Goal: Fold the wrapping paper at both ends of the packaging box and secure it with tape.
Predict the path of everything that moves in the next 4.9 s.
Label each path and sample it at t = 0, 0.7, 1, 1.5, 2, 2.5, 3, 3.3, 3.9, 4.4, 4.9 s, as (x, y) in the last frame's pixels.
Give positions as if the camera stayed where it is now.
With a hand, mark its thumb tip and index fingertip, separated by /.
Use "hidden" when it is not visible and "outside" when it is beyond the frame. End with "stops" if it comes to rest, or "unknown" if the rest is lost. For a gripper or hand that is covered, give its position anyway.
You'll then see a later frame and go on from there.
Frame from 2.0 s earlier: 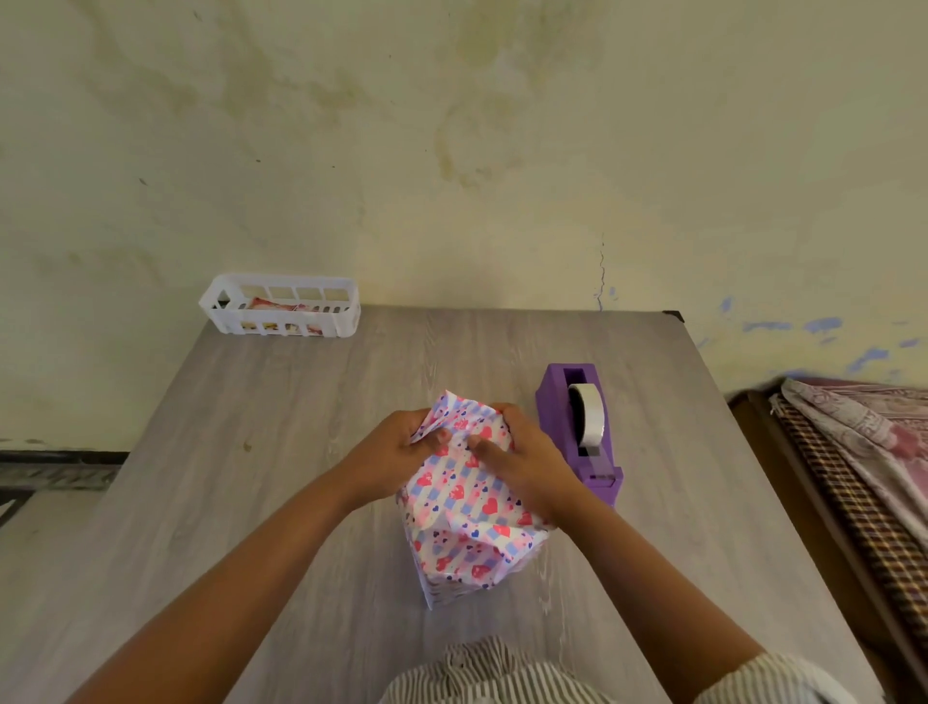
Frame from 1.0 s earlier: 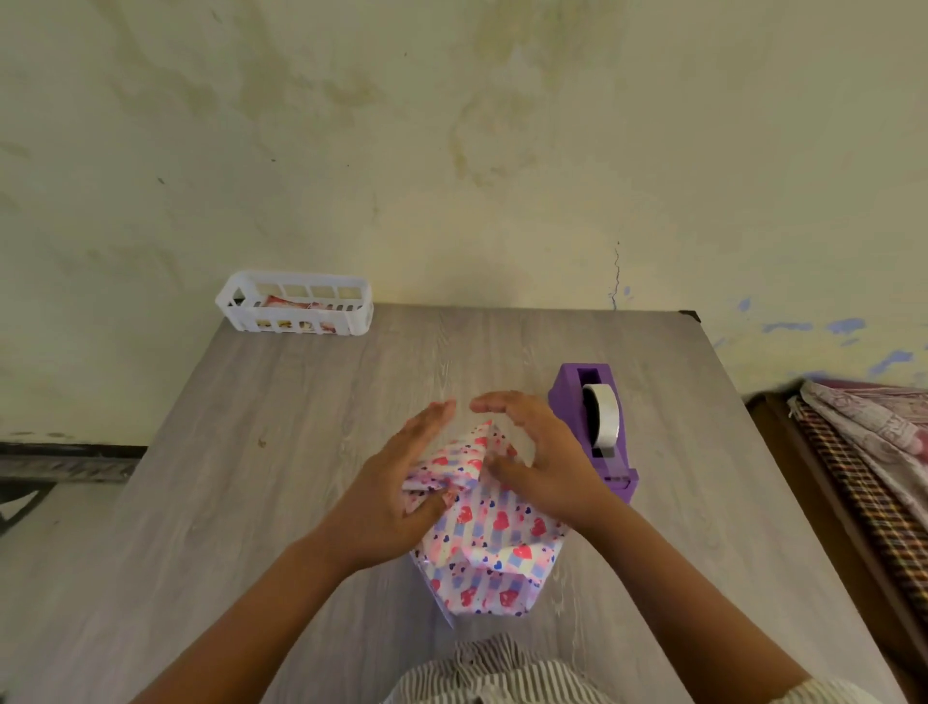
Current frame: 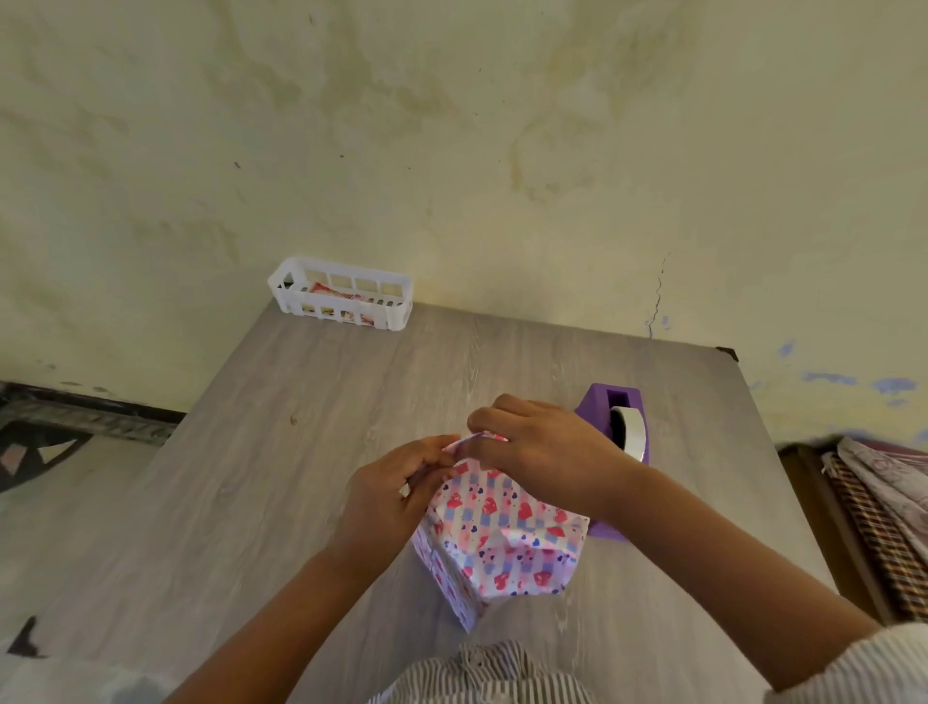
box wrapped in heart-patterned paper: (497, 533) (495, 539) (494, 544) (507, 530) (504, 534) (512, 536) (501, 526) (503, 516) (511, 470) (524, 470) (527, 469)
left hand: (444, 459)/(452, 442) (434, 469)/(435, 443) (444, 481)/(448, 458) (476, 479)/(496, 431) (492, 479)/(505, 448) (497, 512)/(511, 451) (487, 606)/(476, 461) (468, 577)/(496, 461) (496, 514)/(523, 410) (497, 512)/(529, 421) (497, 513)/(526, 421)
right hand: (497, 463)/(464, 448) (484, 474)/(466, 456) (489, 466)/(491, 477) (580, 561)/(541, 474) (529, 565)/(517, 478) (520, 573)/(505, 476) (518, 575)/(511, 484) (502, 572)/(519, 477) (522, 514)/(523, 432) (627, 485)/(624, 500) (643, 482)/(642, 480)

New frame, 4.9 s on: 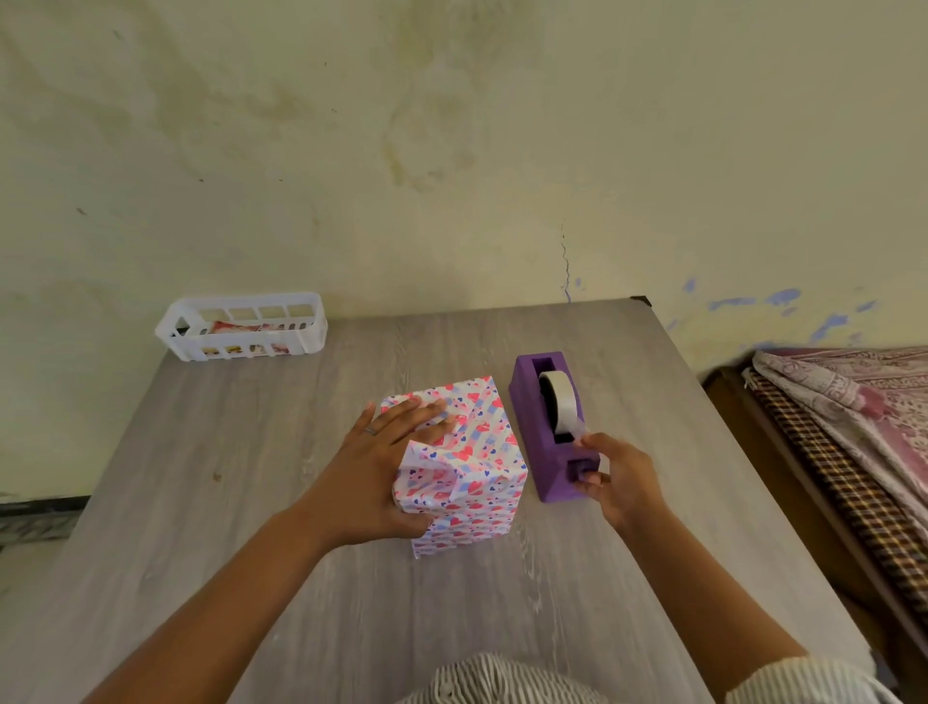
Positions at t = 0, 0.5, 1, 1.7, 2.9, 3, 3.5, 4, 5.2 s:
piece of clear tape: (576, 434) (582, 473) (580, 460) (470, 399) hidden hidden hidden hidden hidden
piece of clear tape: hidden hidden hidden hidden hidden hidden (585, 452) (587, 461) (469, 395)
left hand: (440, 518)/(450, 417) (442, 515)/(447, 416) (444, 515)/(449, 418) (440, 514)/(431, 398) (438, 518)/(453, 410) stops
right hand: (580, 445)/(579, 443) (578, 488)/(575, 474) (593, 465)/(584, 476) (447, 424)/(468, 374) (569, 449)/(573, 444) (572, 442)/(575, 434) (590, 470)/(591, 462) (589, 473)/(595, 484) (458, 387)/(468, 401)

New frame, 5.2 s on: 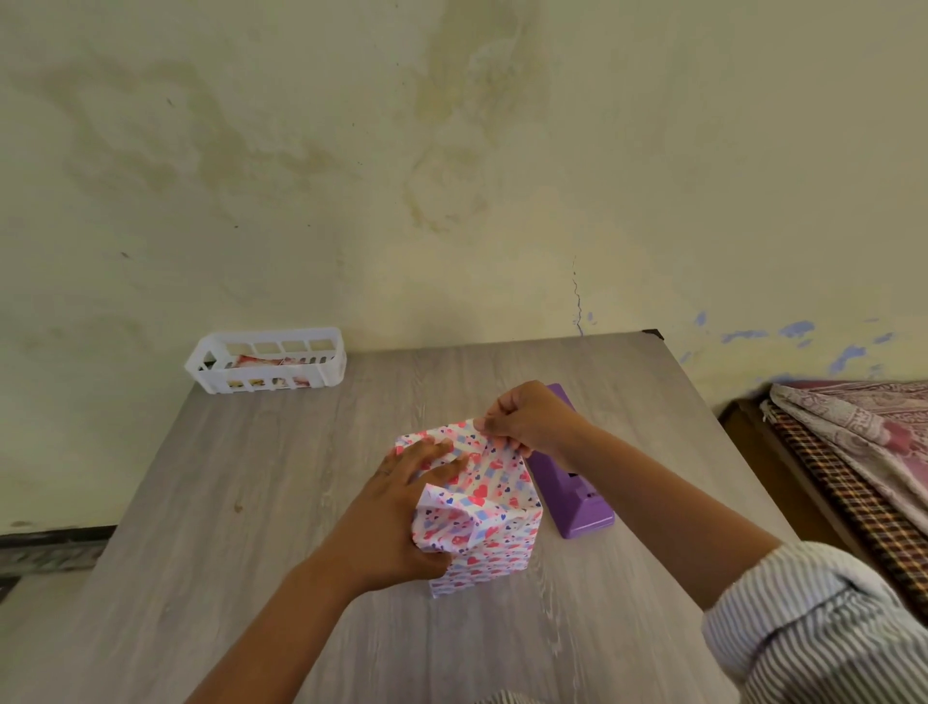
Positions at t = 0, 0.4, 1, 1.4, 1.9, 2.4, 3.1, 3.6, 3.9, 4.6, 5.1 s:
piece of clear tape: hidden hidden hidden hidden (581, 468) (588, 501) (587, 489) (457, 416) hidden hidden hidden
left hand: (459, 555)/(468, 449) (461, 555)/(467, 455) (462, 555)/(460, 451) (463, 552)/(457, 447) (462, 557)/(456, 448) (467, 558)/(454, 449) (471, 558)/(453, 452) (477, 555)/(412, 417) (477, 560)/(413, 422) (473, 558)/(430, 429) (382, 474)/(399, 436)
right hand: (475, 422)/(485, 436) (472, 437)/(503, 435) (506, 452)/(546, 469) (590, 478)/(596, 495) (586, 483)/(583, 478) (586, 516)/(583, 511) (603, 483)/(593, 487) (438, 432)/(460, 375) (434, 449)/(454, 440) (460, 461)/(491, 409) (514, 593)/(522, 581)

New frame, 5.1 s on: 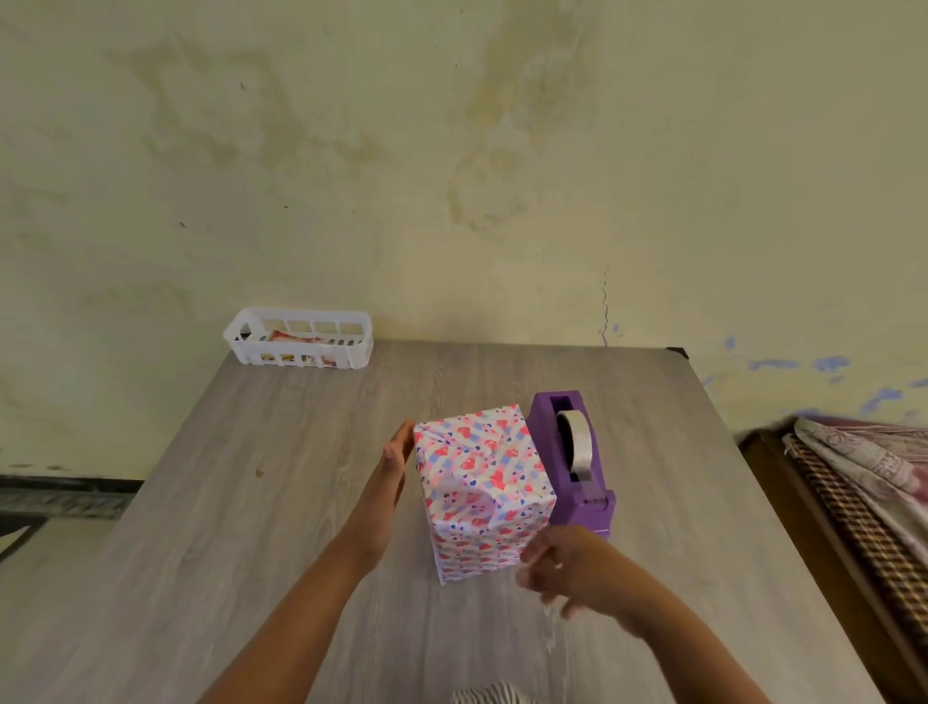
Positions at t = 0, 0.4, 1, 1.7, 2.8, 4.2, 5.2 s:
box wrapped in heart-patterned paper: (483, 492) (482, 478) (497, 501) (494, 516) (490, 521) (498, 531) (492, 541)
left hand: (405, 447)/(421, 418) (395, 493)/(407, 476) (445, 496)/(426, 502) (482, 410)/(500, 390) (494, 418)/(499, 415) (496, 459)/(505, 457) (502, 526)/(528, 506)
right hand: (516, 581)/(525, 571) (503, 534)/(519, 481) (527, 446)/(534, 440) (522, 423)/(518, 433) (511, 447)/(511, 442) (535, 459)/(534, 446) (531, 475)/(527, 436)

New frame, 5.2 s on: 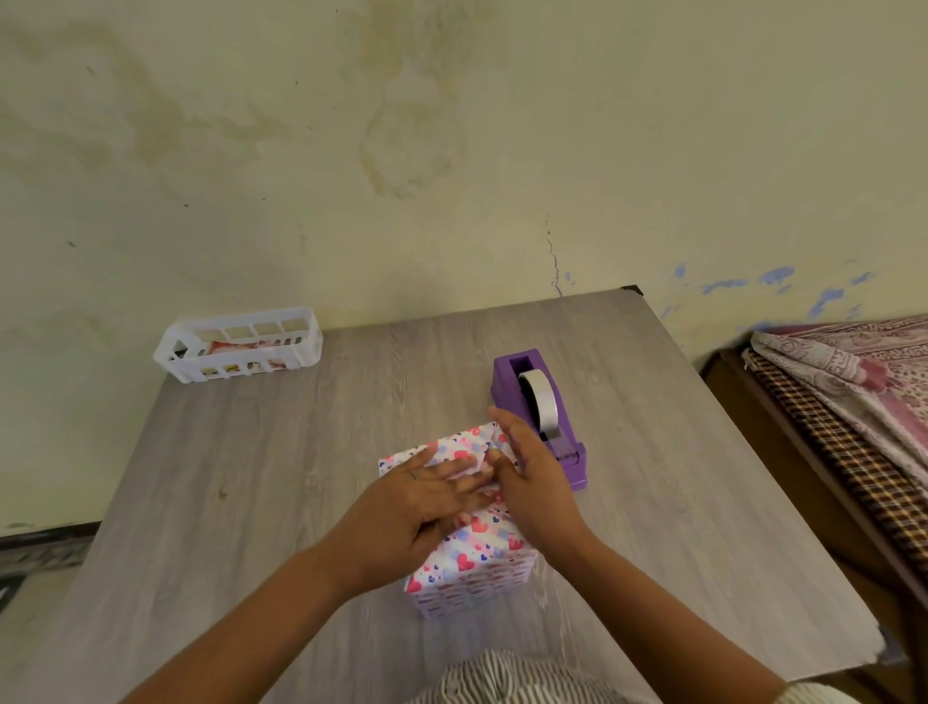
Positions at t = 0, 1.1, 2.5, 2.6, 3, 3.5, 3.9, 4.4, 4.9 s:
box wrapped in heart-patterned paper: (464, 523) (467, 521) (467, 517) (466, 518) (469, 517) (469, 520) (473, 511) stops
piece of clear tape: hidden hidden hidden hidden hidden hidden (567, 444) (571, 462) (585, 487)
left hand: (470, 508)/(494, 480) (487, 587)/(467, 449) (485, 580)/(466, 457) (486, 583)/(468, 456) (489, 582)/(467, 452) (488, 580)/(465, 452) (493, 573)/(469, 446) (500, 568)/(464, 452) (504, 574)/(463, 445)
right hand: (494, 448)/(485, 409) (488, 438)/(479, 422) (500, 413)/(498, 430) (499, 408)/(498, 430) (558, 424)/(563, 438) (554, 447)/(558, 448) (571, 456)/(569, 453) (569, 475)/(568, 478) (589, 490)/(591, 495)

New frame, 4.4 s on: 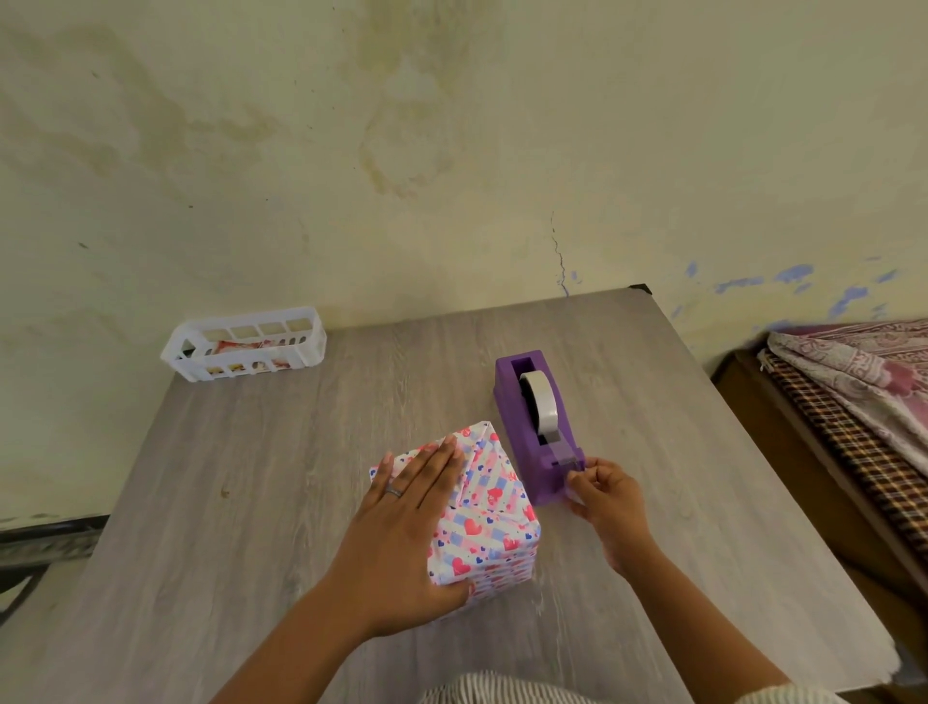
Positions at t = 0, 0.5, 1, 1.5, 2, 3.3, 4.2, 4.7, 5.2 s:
box wrapped in heart-patterned paper: (465, 511) (465, 517) (449, 509) (446, 514) (452, 515) (450, 514) (446, 520) (453, 526) (454, 533)
piece of clear tape: (571, 466) (585, 492) (542, 412) (540, 415) (538, 404) (485, 381) (482, 373) (493, 373) (520, 370)
left hand: (490, 575)/(458, 455) (492, 582)/(456, 448) (436, 412)/(460, 356) (463, 433)/(496, 424) (460, 429)/(496, 395) (440, 425)/(434, 425) (451, 439)/(439, 429) (461, 444)/(455, 427) (450, 457)/(454, 430)
right hand: (569, 479)/(568, 483) (589, 495)/(591, 500) (456, 490)/(530, 409) (458, 485)/(531, 416) (501, 439)/(525, 401) (462, 447)/(473, 384) (469, 448)/(472, 375) (473, 454)/(485, 373) (466, 503)/(503, 381)

